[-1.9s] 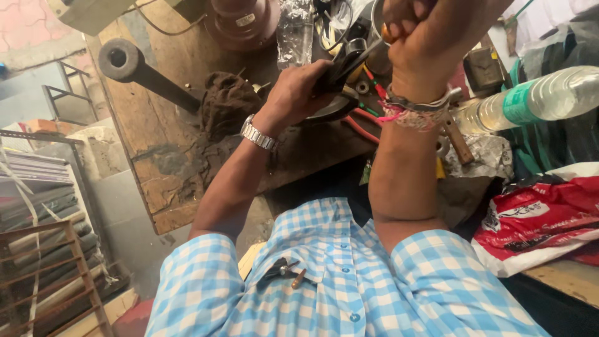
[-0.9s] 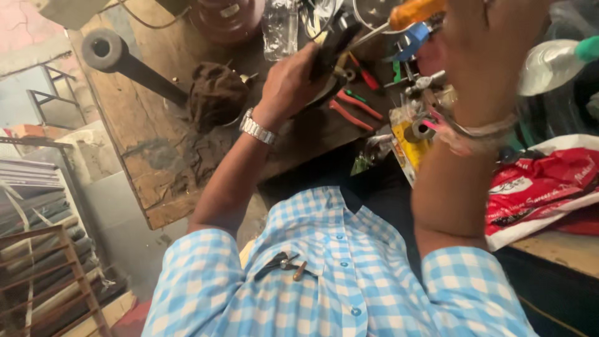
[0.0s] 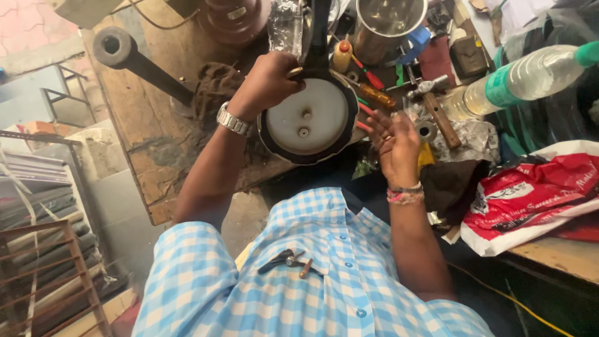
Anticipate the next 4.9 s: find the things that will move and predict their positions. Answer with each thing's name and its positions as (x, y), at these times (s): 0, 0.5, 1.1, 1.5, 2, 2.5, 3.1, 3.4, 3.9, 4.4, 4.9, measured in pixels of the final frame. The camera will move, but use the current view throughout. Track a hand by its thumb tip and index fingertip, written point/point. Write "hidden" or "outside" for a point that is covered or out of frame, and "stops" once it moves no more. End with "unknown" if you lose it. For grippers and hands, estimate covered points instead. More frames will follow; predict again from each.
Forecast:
pressure cooker lid with black handle: (307, 118) (305, 162) (334, 78) (333, 71) (356, 70) (343, 77) (363, 55) (341, 65) (295, 67) outside outside
left hand: (304, 85)/(298, 71) (326, 131)/(334, 133) (272, 103)/(264, 100) (301, 104)/(294, 84) (314, 101)/(310, 80) (290, 81)/(301, 71) (274, 83)/(282, 77) (290, 106)/(288, 99) (313, 135)/(310, 124) outside (291, 2)/outside
right hand: (399, 117)/(394, 111) (371, 143)/(363, 118) (334, 154)/(347, 131) (336, 149)/(346, 132) (364, 159)/(347, 158) (378, 148)/(394, 127) (362, 153)/(354, 160) (355, 152)/(345, 159) (323, 175)/(320, 163) (350, 185)/(347, 171) (352, 186)/(351, 174)

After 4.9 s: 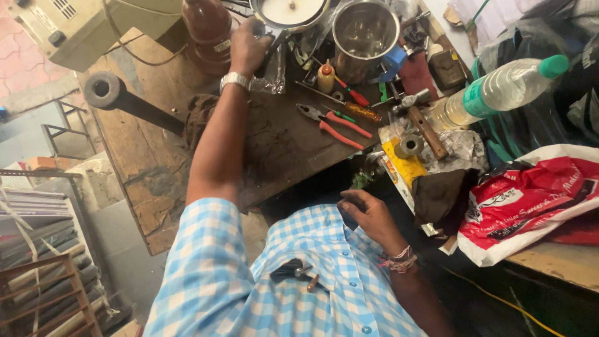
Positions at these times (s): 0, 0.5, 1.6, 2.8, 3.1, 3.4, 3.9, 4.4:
pressure cooker lid with black handle: (290, 8) (282, 51) stops
dark brown rag: (199, 118) (199, 118) (212, 127) (209, 117) (201, 159) stops
small steel grinder jar: hidden hidden hidden (295, 137) (295, 137) (295, 137) (295, 137) (313, 130)
small dark block-shaped part: hidden hidden hidden (248, 175) (248, 175) (251, 156) (255, 123) (282, 115)
left hand: (269, 35)/(261, 23) (364, 79)/(351, 60) (223, 128)/(198, 98) (203, 123)/(192, 96) (251, 176)/(245, 150) (255, 181)/(253, 159) (254, 127)/(256, 115) (310, 138)/(307, 142)
right hand: (345, 207)/(343, 195) (344, 212)/(343, 201) (339, 219)/(336, 209) (344, 217)/(342, 207) (339, 219)/(337, 209) (342, 220)/(340, 212) stops

